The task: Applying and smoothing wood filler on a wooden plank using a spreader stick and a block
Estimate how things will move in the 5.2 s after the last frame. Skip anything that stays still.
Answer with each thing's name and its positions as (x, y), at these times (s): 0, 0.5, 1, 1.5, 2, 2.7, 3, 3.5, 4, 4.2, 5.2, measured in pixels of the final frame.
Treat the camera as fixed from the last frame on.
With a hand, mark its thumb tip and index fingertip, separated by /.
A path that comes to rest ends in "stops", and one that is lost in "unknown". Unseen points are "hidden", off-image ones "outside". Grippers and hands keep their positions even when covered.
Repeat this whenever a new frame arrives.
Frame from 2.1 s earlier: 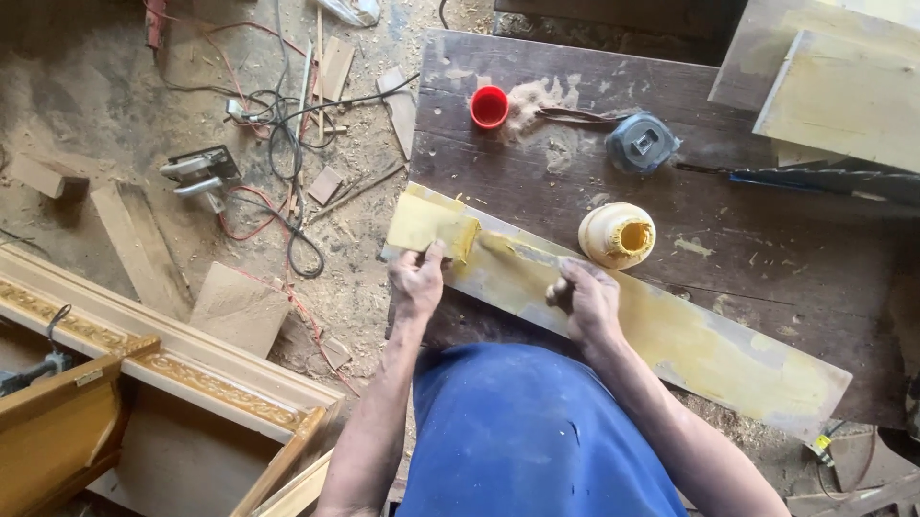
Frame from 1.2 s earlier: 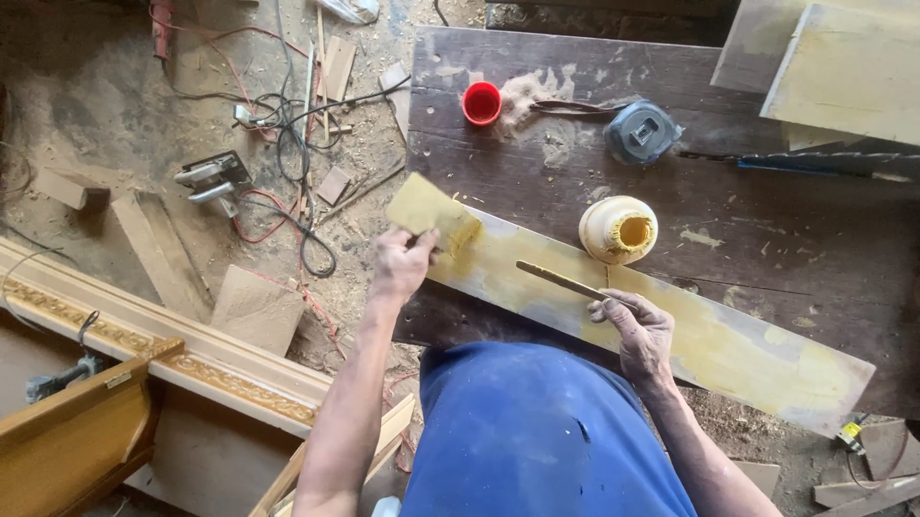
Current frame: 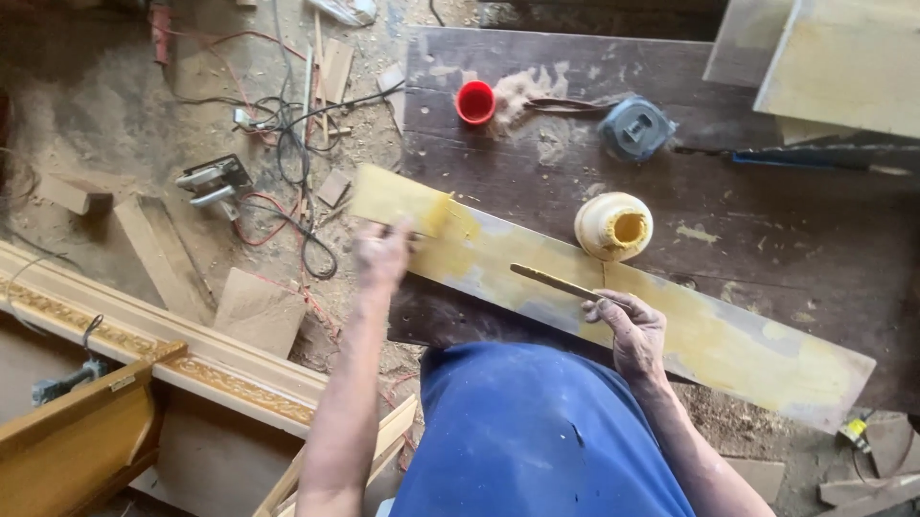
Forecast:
flat yellow rectangular scraper: (401, 201) (378, 124) (415, 134) (483, 164) (482, 262) (489, 257) (508, 268) (514, 285) (450, 212) (490, 232) (394, 261)
thin spreader stick: (559, 283) (560, 282) (562, 281) (561, 280) (570, 281) (597, 279) (598, 278) (595, 278) stops
left hand: (418, 219)/(416, 234) (380, 145)/(384, 141) (409, 144)/(398, 146) (476, 183)/(468, 194) (456, 259)/(479, 247) (463, 265)/(481, 247) (488, 272)/(506, 254) (489, 283)/(506, 266) (454, 234)/(457, 235) (485, 252)/(486, 243) (410, 272)/(407, 280)
right hand: (597, 300)/(594, 290) (599, 299)/(596, 291) (599, 299)/(596, 290) (597, 298)/(595, 291) (612, 300)/(608, 291) (636, 307)/(636, 296) (639, 307)/(639, 296) (635, 303)/(634, 293) (632, 303)/(633, 293) stops

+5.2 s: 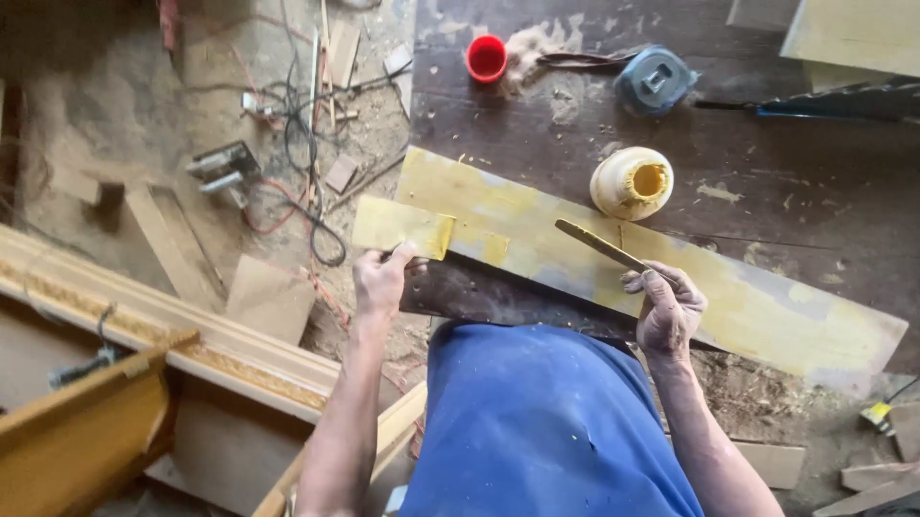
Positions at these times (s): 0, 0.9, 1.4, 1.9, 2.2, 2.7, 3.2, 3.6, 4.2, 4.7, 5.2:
flat yellow rectangular scraper: (402, 228) (444, 228) (408, 207) (482, 242) (533, 302) (432, 219) (514, 291) (512, 285) (501, 232) (530, 235) (564, 264)
thin spreader stick: (605, 248) (629, 264) (682, 289) (774, 308) (853, 332) (882, 342) (801, 331) (802, 324) (819, 325) (799, 330) (789, 329)
long yellowish wooden plank: (641, 273) (641, 273) (641, 273) (641, 273) (638, 273) (623, 270) (572, 251) (576, 247) (566, 241) (551, 236) (553, 249)
left hand: (419, 239)/(416, 248) (426, 259)/(433, 241) (424, 236)/(413, 234) (492, 263)/(487, 273) (524, 302)/(535, 284) (444, 241)/(441, 256) (498, 298)/(501, 271) (495, 283)/(499, 267) (506, 248)/(506, 266) (509, 240)/(516, 232) (561, 277)/(549, 279)
right hand: (645, 269)/(644, 260) (666, 295)/(669, 285) (716, 325)/(720, 317) (785, 355)/(799, 359) (862, 390)/(876, 390) (881, 395)/(889, 390) (806, 385)/(810, 391) (803, 380)/(812, 382) (820, 373)/(830, 378) (799, 377)/(803, 374) (801, 375)/(804, 369)

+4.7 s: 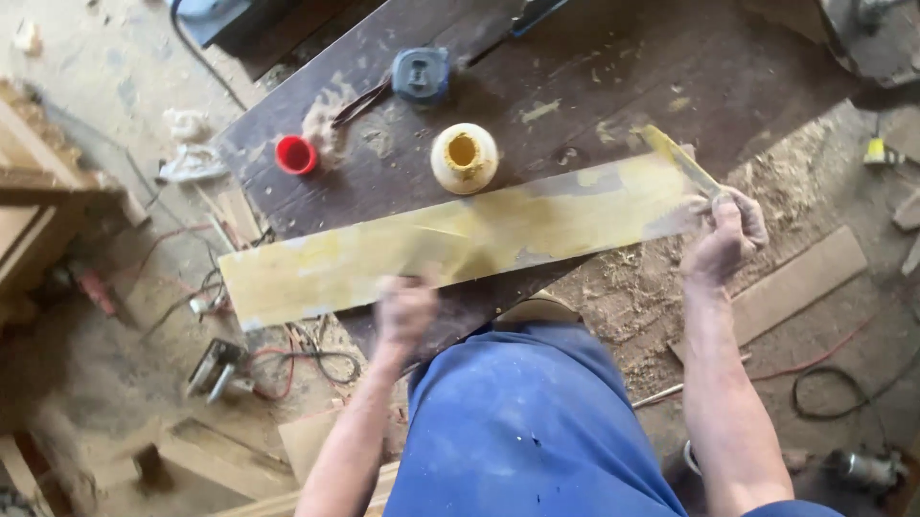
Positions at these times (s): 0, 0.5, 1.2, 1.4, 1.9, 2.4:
flat yellow rectangular scraper: (436, 254) (484, 253) (449, 207) (486, 210) (469, 222) (416, 228)
thin spreader stick: (686, 164) (682, 168) (547, 148) (535, 157) (525, 165) (540, 164)
left hand: (422, 271)/(424, 261) (489, 265)/(484, 272) (456, 216)/(444, 186) (475, 214)/(465, 188) (449, 227)/(454, 203) (412, 233)/(417, 218)
right hand: (718, 198)/(717, 194) (721, 195)/(718, 189) (579, 171)/(573, 162) (562, 176)/(558, 169) (565, 184)/(552, 180) (574, 187)/(559, 181)

